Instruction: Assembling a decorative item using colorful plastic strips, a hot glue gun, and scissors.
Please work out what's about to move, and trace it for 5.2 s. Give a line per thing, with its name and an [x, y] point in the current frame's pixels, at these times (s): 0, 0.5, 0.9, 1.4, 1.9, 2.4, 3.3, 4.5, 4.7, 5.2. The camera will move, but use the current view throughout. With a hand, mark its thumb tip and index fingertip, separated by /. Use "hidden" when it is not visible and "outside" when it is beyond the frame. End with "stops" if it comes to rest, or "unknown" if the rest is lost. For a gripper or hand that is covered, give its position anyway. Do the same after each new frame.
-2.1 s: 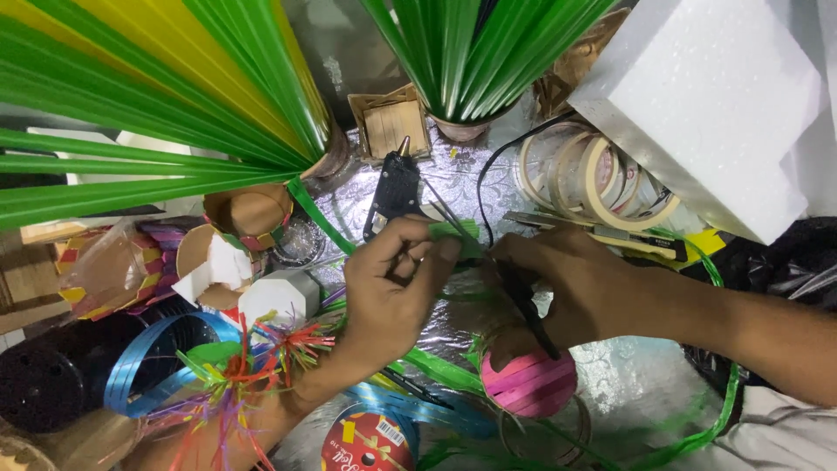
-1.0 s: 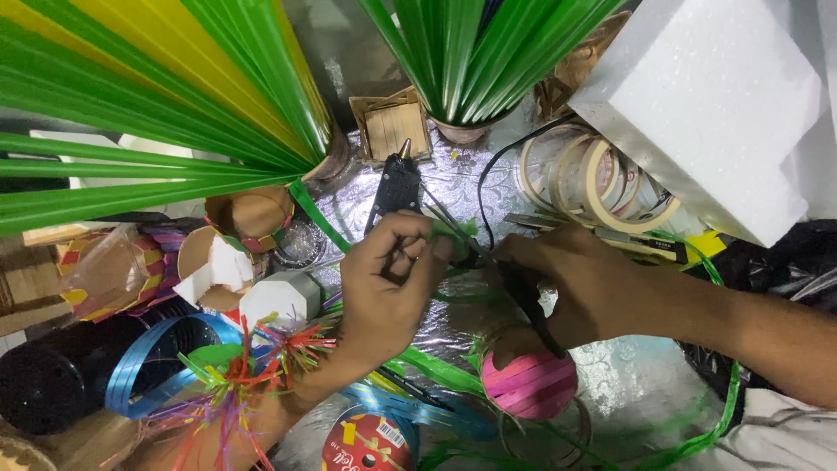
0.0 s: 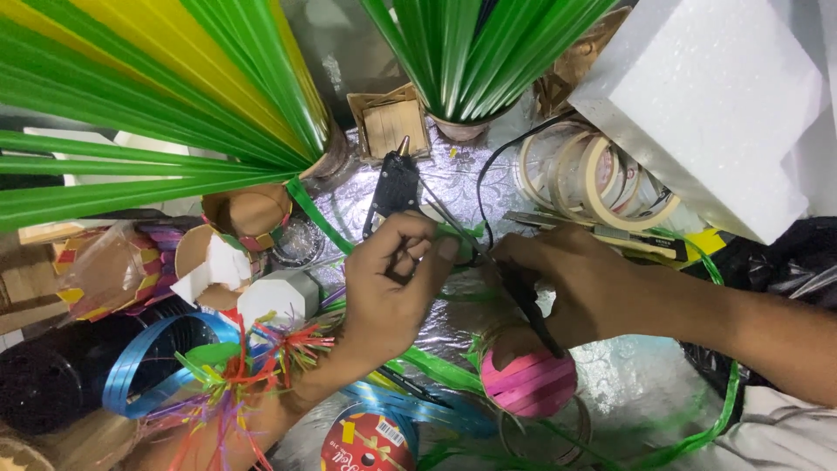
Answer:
black-handled scissors: [497, 270] [497, 268] [497, 268] [498, 270] [498, 270] [497, 268] [519, 255] [566, 225] [560, 222] [570, 208]
small green plastic leaf piece: [454, 242] [453, 242] [451, 243] [452, 246] [456, 248] [453, 247] [457, 245] [493, 261] [492, 262] [492, 253]
left hand: [450, 244]/[440, 254] [445, 245]/[434, 255] [443, 243]/[432, 257] [440, 241]/[442, 244] [448, 242]/[443, 246] [441, 241]/[437, 247] [449, 249]/[441, 247] [487, 275]/[483, 261] [488, 278]/[476, 243] [480, 270]/[487, 260]
right hand: [498, 363]/[495, 283] [499, 362]/[498, 279] [500, 364]/[501, 279] [498, 364]/[498, 281] [501, 367]/[496, 280] [497, 362]/[497, 281] [493, 326]/[491, 257] [509, 280]/[524, 235] [510, 275]/[522, 236] [511, 269]/[527, 226]

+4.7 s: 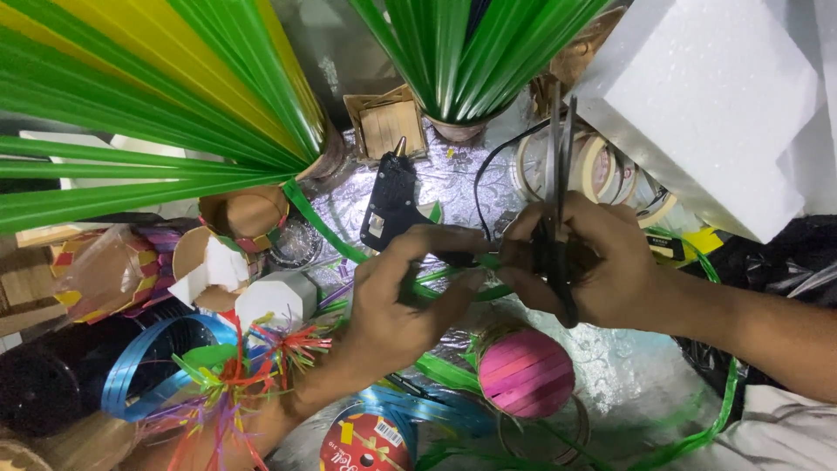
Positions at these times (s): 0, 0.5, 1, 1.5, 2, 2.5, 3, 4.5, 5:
black-handled scissors: [555, 222] [565, 208] [507, 258] [546, 225] [553, 221] [549, 236] [552, 219] [547, 235] [506, 264]
small green plastic leaf piece: [488, 263] [488, 254] [436, 225] [477, 254] [491, 263] [486, 263] [485, 250] [471, 251] [415, 219]
left hand: [483, 278]/[471, 244] [475, 271]/[482, 261] [425, 245]/[426, 235] [475, 272]/[469, 262] [484, 274]/[475, 263] [476, 273]/[461, 252] [475, 269]/[482, 262] [466, 269]/[467, 262] [418, 241]/[409, 228]
right hand: [506, 276]/[517, 237] [507, 270]/[522, 226] [485, 334]/[490, 274] [496, 288]/[513, 245] [501, 277]/[516, 237] [497, 283]/[517, 243] [500, 271]/[515, 241] [491, 278]/[516, 243] [472, 331]/[490, 260]

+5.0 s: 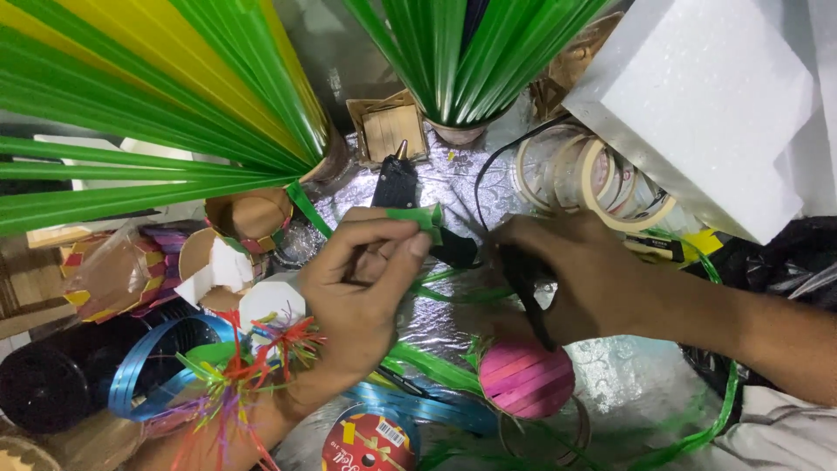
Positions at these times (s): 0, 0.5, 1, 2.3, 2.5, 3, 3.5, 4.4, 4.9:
black-handled scissors: [506, 264] [483, 272] [486, 261] [486, 256] [485, 255] [483, 251] [486, 257] stops
small green plastic leaf piece: [417, 220] [421, 203] [435, 199] [444, 201] [443, 200] [442, 201] [447, 205] [450, 208] [453, 209]
left hand: [420, 241]/[411, 229] [426, 229]/[417, 213] [443, 222]/[432, 206] [452, 226]/[438, 206] [452, 226]/[438, 205] [448, 227]/[433, 204] [454, 231]/[440, 209] stops
right hand: [473, 330]/[490, 260] [474, 359]/[480, 268] [473, 357]/[480, 277] [472, 360]/[484, 279] [472, 361]/[482, 276] [471, 354]/[483, 278] [482, 371]/[487, 279] stops

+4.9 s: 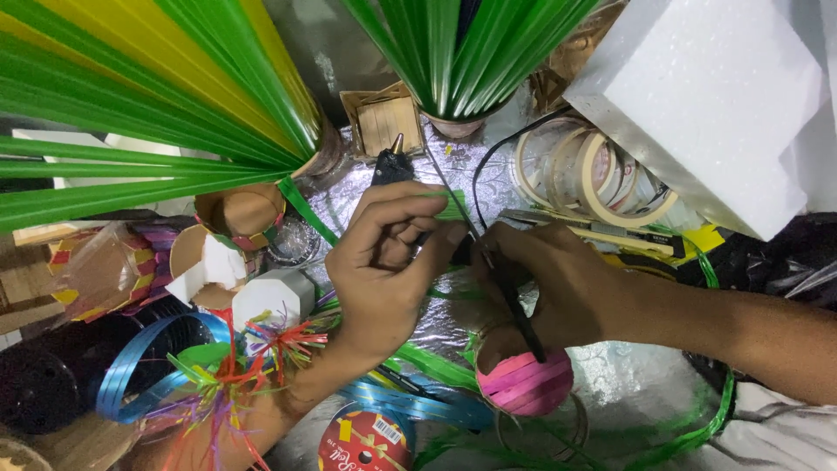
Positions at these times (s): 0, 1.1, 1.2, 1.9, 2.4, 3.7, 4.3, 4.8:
small green plastic leaf piece: [450, 205] [454, 210] [453, 211] [456, 214] [451, 214] [458, 216] stops
left hand: [453, 231]/[439, 206] [457, 236]/[439, 211] [458, 237]/[440, 211] [457, 237]/[442, 213] [455, 241]/[434, 226] [458, 241]/[441, 218] [460, 242]/[443, 221] [460, 245]/[445, 229]

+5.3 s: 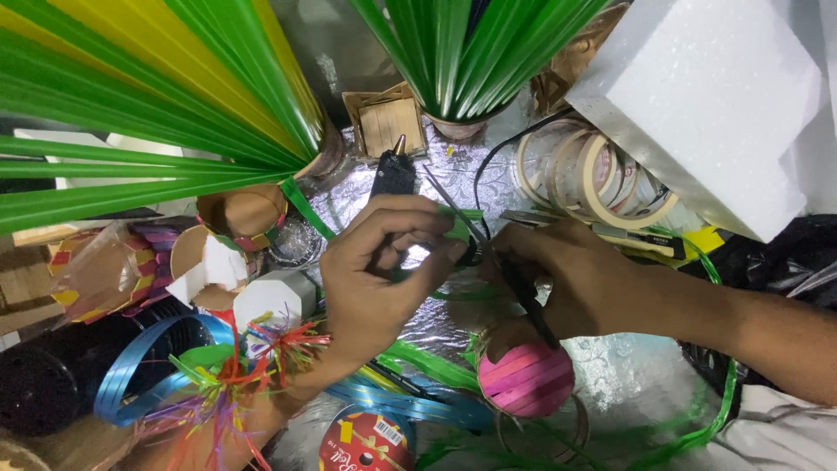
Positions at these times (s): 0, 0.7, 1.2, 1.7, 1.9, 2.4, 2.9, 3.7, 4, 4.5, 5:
black-handled scissors: [493, 256] [496, 257] [496, 256] [497, 256] [497, 256] [497, 257] [495, 249] [515, 226] [543, 201] [525, 202] [525, 198]
small green plastic leaf piece: [459, 224] [463, 229] [463, 231] [463, 233] [462, 234] [462, 238] [460, 235] [442, 216] [460, 244] [483, 246] hidden
left hand: [457, 247]/[444, 233] [458, 251]/[451, 236] [459, 252]/[451, 237] [460, 251]/[453, 236] [459, 250]/[454, 235] [456, 253]/[456, 241] [455, 251]/[455, 241] [422, 240]/[438, 217] [448, 256]/[455, 252] [450, 261]/[480, 245] [446, 268]/[493, 244]
right hand: [490, 355]/[495, 278] [495, 356]/[491, 278] [494, 356]/[501, 281] [494, 355]/[507, 284] [494, 355]/[498, 277] [495, 354]/[498, 278] [489, 340]/[507, 276] [510, 309]/[507, 230] [599, 263]/[572, 185] [563, 248]/[563, 234] [517, 267]/[511, 256]

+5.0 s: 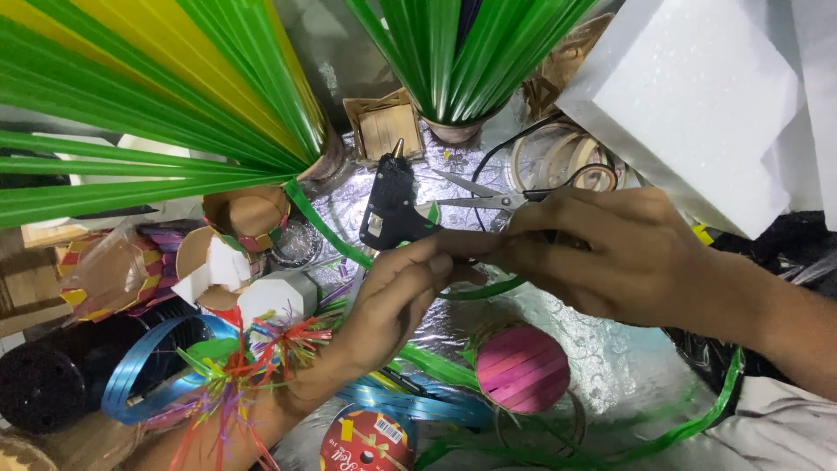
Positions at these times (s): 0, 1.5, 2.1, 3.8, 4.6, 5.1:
small green plastic leaf piece: hidden [487, 270] hidden [494, 290] [497, 270] hidden
colorful plastic flower in white pot: [255, 344] [255, 344] [255, 344] [250, 336] [397, 290] [374, 277]
left hand: [444, 265]/[489, 243] [478, 273]/[470, 263] [511, 378]/[516, 370] [313, 360]/[279, 319] [389, 310]/[403, 285] [362, 284]/[363, 273]
right hand: [511, 262]/[505, 252] [499, 283]/[492, 264] [496, 275]/[495, 264] [493, 292]/[492, 282] [506, 277]/[491, 257] [461, 302]/[446, 283]

